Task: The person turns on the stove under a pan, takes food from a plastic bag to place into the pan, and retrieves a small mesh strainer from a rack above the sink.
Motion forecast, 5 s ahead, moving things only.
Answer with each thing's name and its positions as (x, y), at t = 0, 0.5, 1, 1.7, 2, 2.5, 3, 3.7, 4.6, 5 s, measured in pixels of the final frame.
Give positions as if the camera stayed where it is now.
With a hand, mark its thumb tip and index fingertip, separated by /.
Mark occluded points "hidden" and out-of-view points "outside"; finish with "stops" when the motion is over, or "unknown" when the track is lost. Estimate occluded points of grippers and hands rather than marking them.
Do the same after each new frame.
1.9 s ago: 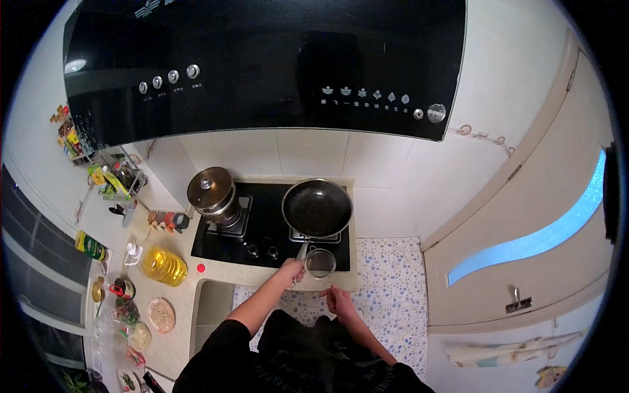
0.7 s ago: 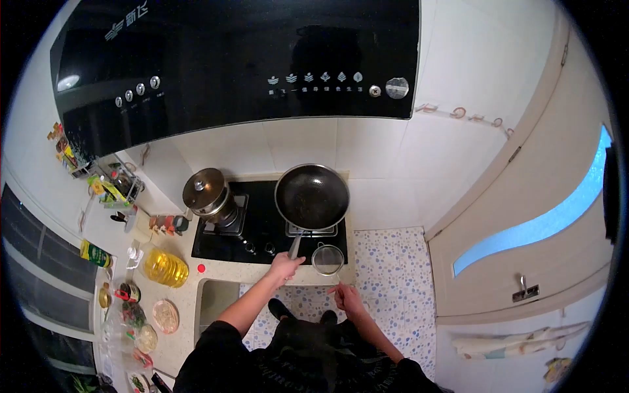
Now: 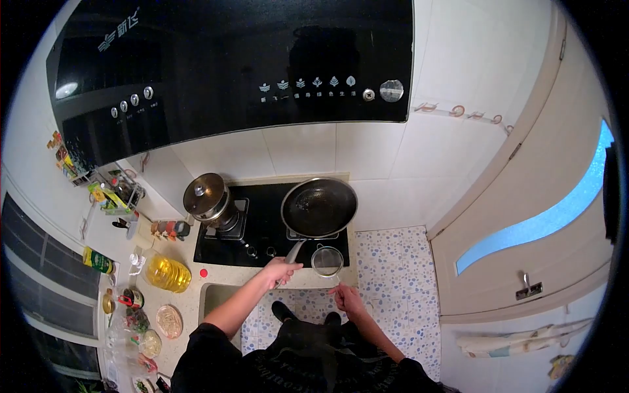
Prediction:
dark wok with steel handle: (318, 207) (318, 201) (311, 209) (312, 198) (307, 203) (315, 202) (311, 202) (313, 210) (309, 202) (305, 208)

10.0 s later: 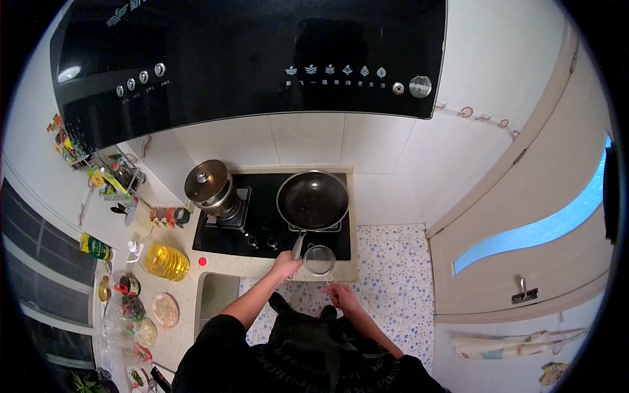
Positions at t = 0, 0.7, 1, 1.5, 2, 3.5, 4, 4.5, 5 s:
dark wok with steel handle: (313, 200) (313, 201) (313, 199) (316, 197) (315, 197) (310, 194) (314, 195) (311, 188) (313, 193)
left hand: (303, 259)/(300, 261) (306, 254)/(305, 261) (310, 259)/(304, 262) (311, 258)/(304, 261) (309, 250)/(300, 257) (299, 251)/(289, 254) stops

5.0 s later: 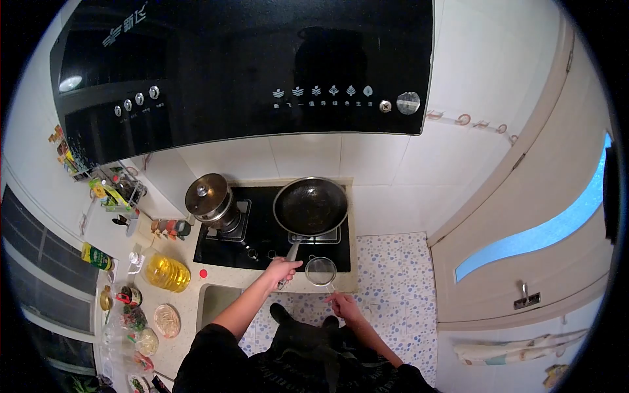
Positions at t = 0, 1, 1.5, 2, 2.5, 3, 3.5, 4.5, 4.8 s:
left hand: (302, 263)/(292, 268) (304, 266)/(294, 271) (305, 270)/(297, 275) (306, 273)/(301, 278) (307, 276)/(302, 280) (307, 276)/(301, 283) (307, 275)/(302, 280) (302, 276)/(297, 279) (300, 271)/(293, 276)

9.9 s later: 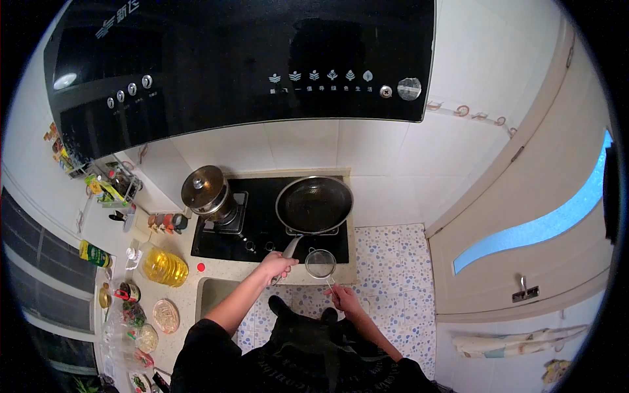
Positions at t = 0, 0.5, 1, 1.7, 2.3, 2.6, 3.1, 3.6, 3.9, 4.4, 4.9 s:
dark wok with steel handle: (314, 205) (313, 204) (308, 203) (313, 195) (310, 206) (303, 197) (307, 203) (304, 204) (305, 204) (310, 201) (303, 201)
left hand: (298, 262)/(290, 263) (297, 262)/(289, 262) (293, 263)/(284, 264) (293, 264)/(287, 266) (288, 265)/(280, 265) (285, 265)/(279, 265) (290, 266)/(283, 268) (289, 264)/(280, 267) (290, 264)/(282, 267) (294, 268)/(290, 270) (288, 264)/(280, 269)

